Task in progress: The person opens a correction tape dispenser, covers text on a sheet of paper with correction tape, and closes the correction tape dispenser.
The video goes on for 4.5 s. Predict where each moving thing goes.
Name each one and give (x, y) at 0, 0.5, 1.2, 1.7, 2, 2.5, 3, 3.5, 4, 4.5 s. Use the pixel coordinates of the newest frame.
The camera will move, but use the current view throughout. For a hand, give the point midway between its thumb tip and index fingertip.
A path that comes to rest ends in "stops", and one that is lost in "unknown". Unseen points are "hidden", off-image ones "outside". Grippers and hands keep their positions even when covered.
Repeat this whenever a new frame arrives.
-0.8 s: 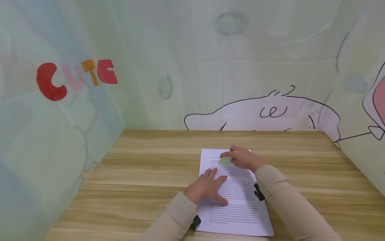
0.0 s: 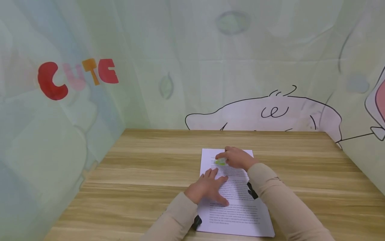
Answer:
green correction tape dispenser: (221, 162) (220, 162) (220, 162) (220, 161) (221, 162) (223, 162) (225, 162) (227, 162) (229, 162) (231, 162)
right hand: (215, 160) (214, 159) (214, 159) (214, 159) (215, 159) (217, 159) (219, 159) (221, 159) (223, 160) (224, 160)

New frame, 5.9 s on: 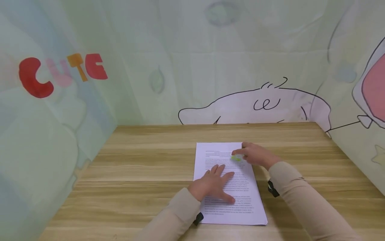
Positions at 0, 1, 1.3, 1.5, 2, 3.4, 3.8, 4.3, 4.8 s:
green correction tape dispenser: (237, 158) (224, 157) (225, 157) (225, 157) (225, 158) (229, 158) (232, 159) (235, 158) (240, 158)
right hand: (230, 156) (217, 154) (219, 154) (219, 155) (219, 155) (222, 155) (225, 155) (228, 156) (233, 157)

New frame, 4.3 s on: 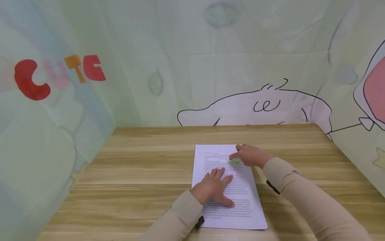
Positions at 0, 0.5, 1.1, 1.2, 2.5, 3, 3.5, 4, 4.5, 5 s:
green correction tape dispenser: (235, 161) (239, 161) (245, 161) (245, 161) (233, 162) (223, 162) (215, 163) stops
right hand: (228, 158) (233, 159) (237, 159) (237, 159) (226, 158) (215, 159) (209, 160) stops

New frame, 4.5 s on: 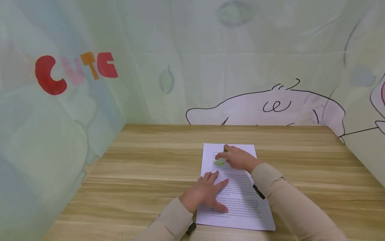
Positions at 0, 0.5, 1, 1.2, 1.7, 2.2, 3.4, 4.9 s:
green correction tape dispenser: (221, 161) (221, 162) (221, 162) (222, 162) (224, 162) (226, 162) (233, 163) (239, 163)
right hand: (214, 160) (215, 160) (216, 159) (217, 160) (218, 160) (220, 160) (226, 161) (232, 161)

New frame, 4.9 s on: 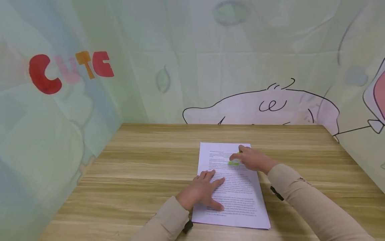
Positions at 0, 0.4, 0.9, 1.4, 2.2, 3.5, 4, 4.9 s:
green correction tape dispenser: (235, 162) (236, 163) (239, 163) (241, 163) (248, 159) (241, 164) (238, 163) (228, 163)
right hand: (228, 160) (229, 160) (232, 160) (234, 161) (241, 157) (233, 161) (230, 160) (220, 160)

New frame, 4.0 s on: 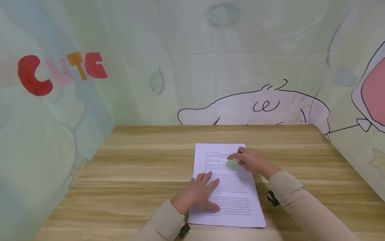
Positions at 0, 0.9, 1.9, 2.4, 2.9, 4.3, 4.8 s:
green correction tape dispenser: (233, 163) (223, 163) (223, 163) (223, 163) (224, 164) (232, 164) (233, 164)
right hand: (225, 161) (216, 161) (216, 161) (216, 161) (217, 160) (224, 161) (226, 161)

